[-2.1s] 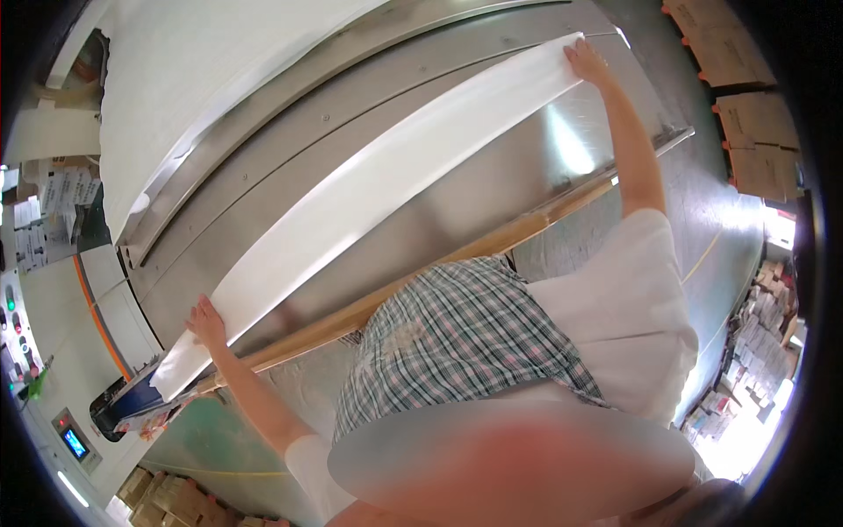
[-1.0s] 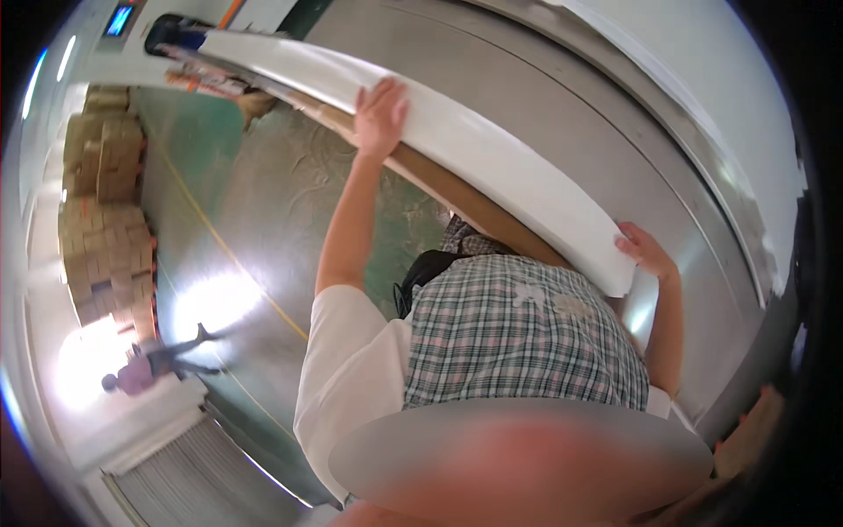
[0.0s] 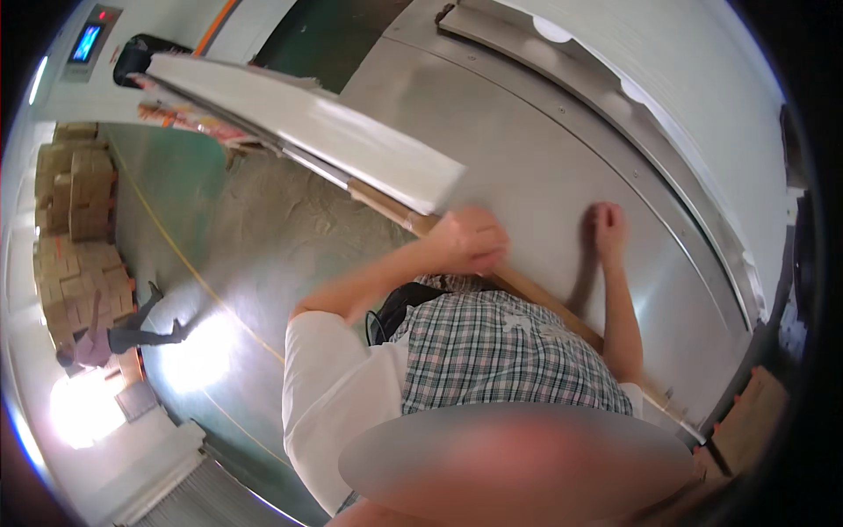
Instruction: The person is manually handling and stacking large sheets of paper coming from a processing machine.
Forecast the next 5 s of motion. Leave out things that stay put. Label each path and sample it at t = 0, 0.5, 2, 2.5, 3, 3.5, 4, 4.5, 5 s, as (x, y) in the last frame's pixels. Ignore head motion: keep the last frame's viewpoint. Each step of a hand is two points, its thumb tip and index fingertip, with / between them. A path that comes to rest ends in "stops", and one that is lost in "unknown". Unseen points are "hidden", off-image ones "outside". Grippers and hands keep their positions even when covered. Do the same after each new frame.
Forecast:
long white paper bundle: hidden hidden (644, 92) (653, 119) (692, 160) (706, 188) (728, 204) (706, 223) (696, 224)
left hand: (498, 247)/(501, 237) outside (563, 68)/(576, 33) (550, 74)/(565, 37) (507, 52)/(524, 20) (477, 41)/(496, 16) (494, 14)/outside (522, 44)/(533, 20) (496, 64)/(501, 40)
right hand: (600, 210)/(598, 210) (630, 222)/(633, 222) (637, 184)/(640, 184) (641, 87)/(646, 91) (737, 241)/(746, 226) (754, 299)/(763, 281) (765, 312)/(778, 305) (742, 331)/(753, 319) (746, 337)/(753, 321)

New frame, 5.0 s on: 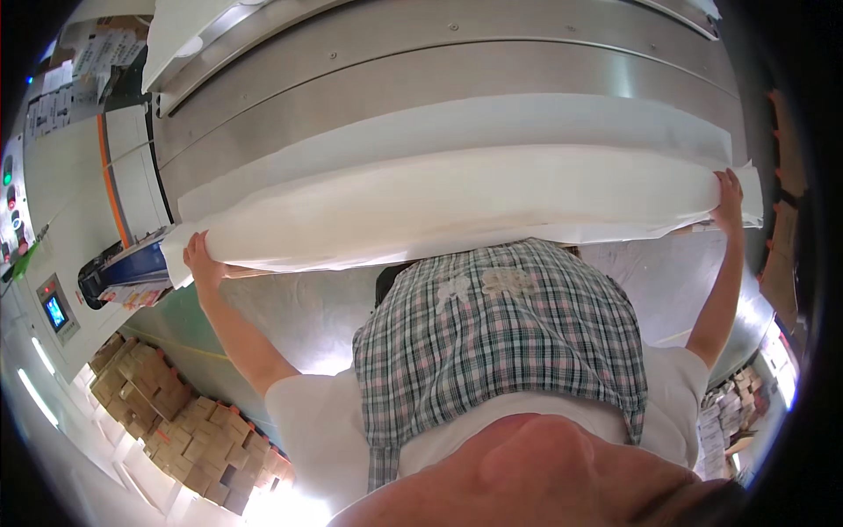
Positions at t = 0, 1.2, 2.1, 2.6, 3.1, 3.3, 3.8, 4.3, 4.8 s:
long white paper bundle: (468, 200) (390, 155) (341, 166) (366, 177) (415, 150) (423, 148) (456, 136) (473, 135) (461, 132)
left hand: (218, 249)/(203, 231) (411, 205)/(408, 181) (169, 220)/(164, 216) (205, 203)/(205, 201) (200, 214)/(200, 211) (232, 199)/(227, 196) stops
right hand: (715, 197)/(716, 170) (447, 111)/(422, 87) (289, 197)/(286, 197) (321, 210)/(311, 202) (502, 151)/(477, 136) (535, 143)/(503, 119) (605, 130)/(584, 100) (707, 115)/(710, 96) (677, 111)/(667, 100)

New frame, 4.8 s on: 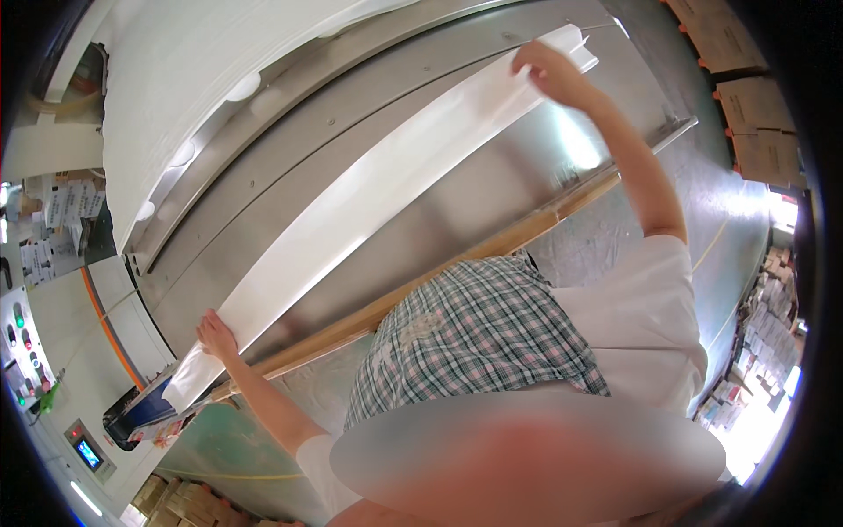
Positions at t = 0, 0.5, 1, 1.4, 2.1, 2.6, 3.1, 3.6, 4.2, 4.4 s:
long white paper bundle: (362, 195) (369, 188) (365, 195) (356, 264) (306, 237) hidden hidden hidden (117, 405) (117, 405)
left hand: (211, 310)/(209, 311) (212, 308)/(210, 310) (213, 312)/(210, 314) (231, 348)/(218, 341) (233, 332)/(229, 330) (233, 345)/(238, 344) (244, 343)/(246, 344) (222, 344)/(220, 340) (130, 245)/(133, 242) (123, 236)/(126, 229)
right hand: (542, 69)/(526, 65) (575, 60)/(574, 62) (545, 37)/(550, 34) (501, 145)/(484, 123) (324, 255)/(324, 248) (336, 163)/(335, 157) (336, 168)/(334, 160) (349, 167)/(351, 160) (371, 161)/(372, 154) (370, 164)/(370, 157)

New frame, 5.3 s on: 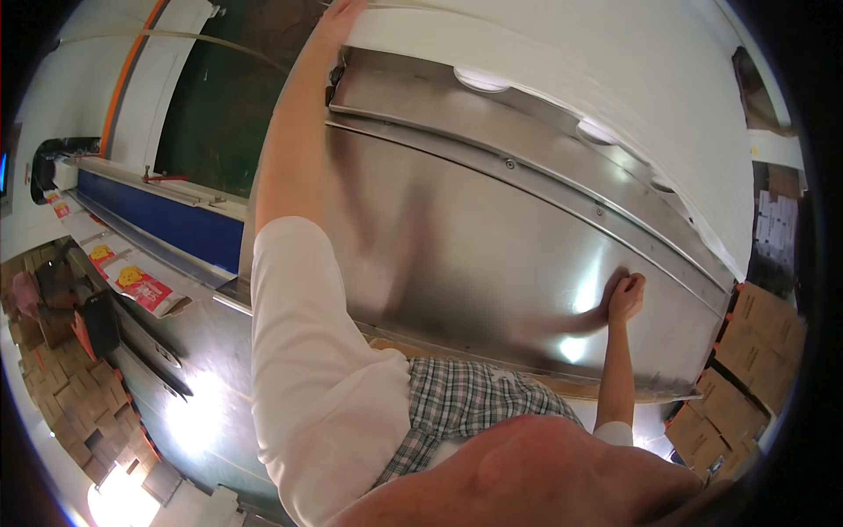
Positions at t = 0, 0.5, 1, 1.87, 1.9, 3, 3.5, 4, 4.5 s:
long white paper bundle: (553, 72) (552, 80) (577, 111) (647, 153) (647, 155) (681, 218) (602, 332) (575, 342) (585, 296)
left hand: (349, 2)/(352, 3) (496, 54)/(473, 30) (478, 107)/(486, 52) (404, 91)/(415, 33) (391, 88)/(407, 32) (380, 68)/(381, 24) (340, 262)/(337, 230) (321, 298)/(325, 250) (371, 194)/(385, 182)
right hand: (629, 277)/(631, 274) (625, 275)/(627, 273) (518, 89)/(513, 72) (699, 219)/(705, 193) (703, 227)/(708, 196) (743, 283)/(753, 272) (689, 354)/(700, 342) (670, 368)/(676, 351) (692, 334)/(687, 317)

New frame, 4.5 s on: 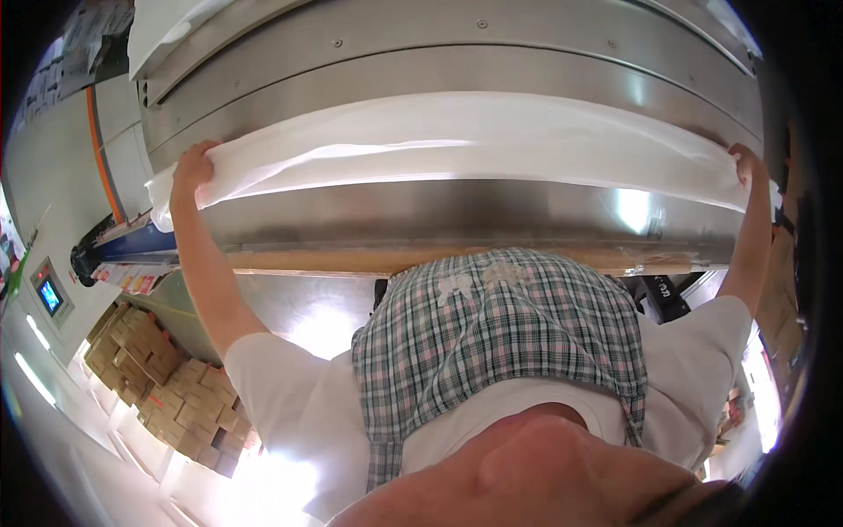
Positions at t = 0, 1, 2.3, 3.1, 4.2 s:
long white paper bundle: (474, 137) (419, 138) (285, 153) (384, 159) (534, 116)
left hand: (201, 161)/(212, 143) (280, 171)/(264, 163) (159, 187)/(154, 182) (186, 186)/(192, 188) (255, 147)/(248, 143)
right hand: (746, 182)/(733, 155) (555, 162)/(553, 158) (305, 170)/(292, 169) (443, 169)/(433, 153) (751, 156)/(754, 150)

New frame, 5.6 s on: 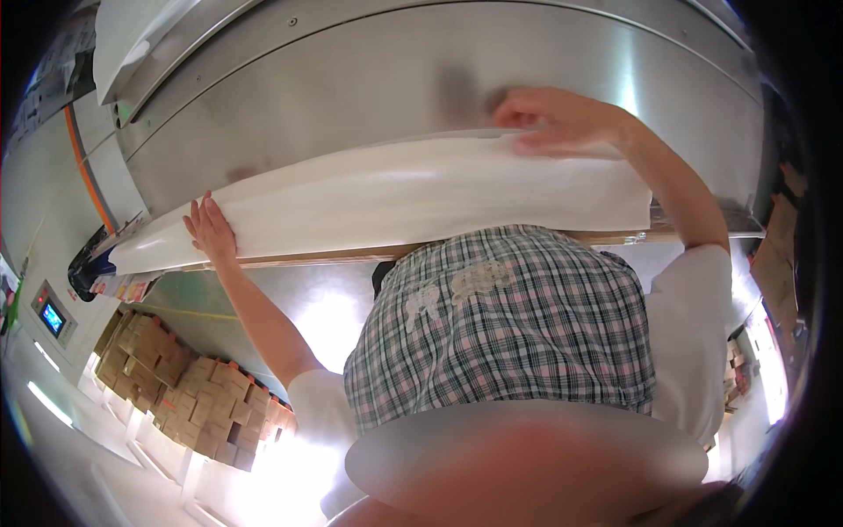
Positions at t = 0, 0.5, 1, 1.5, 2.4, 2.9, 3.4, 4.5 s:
long white paper bundle: (389, 195) (381, 193) (238, 290) (217, 302) (130, 370) (127, 373) (83, 389) hidden
left hand: (209, 201)/(206, 192) (213, 192)/(209, 185) (224, 185)/(217, 183) (249, 171)/(230, 160) (283, 168)/(252, 146) (220, 192)/(204, 186) (343, 179)/(273, 138) (398, 255)/(404, 209)
right hand: (527, 147)/(507, 121) (497, 132)/(503, 131) (642, 166)/(622, 139) (526, 146)/(517, 125) (348, 69)/(360, 60) (547, 14)/(547, 6) (594, 31)/(598, 31) (611, 5)/outside

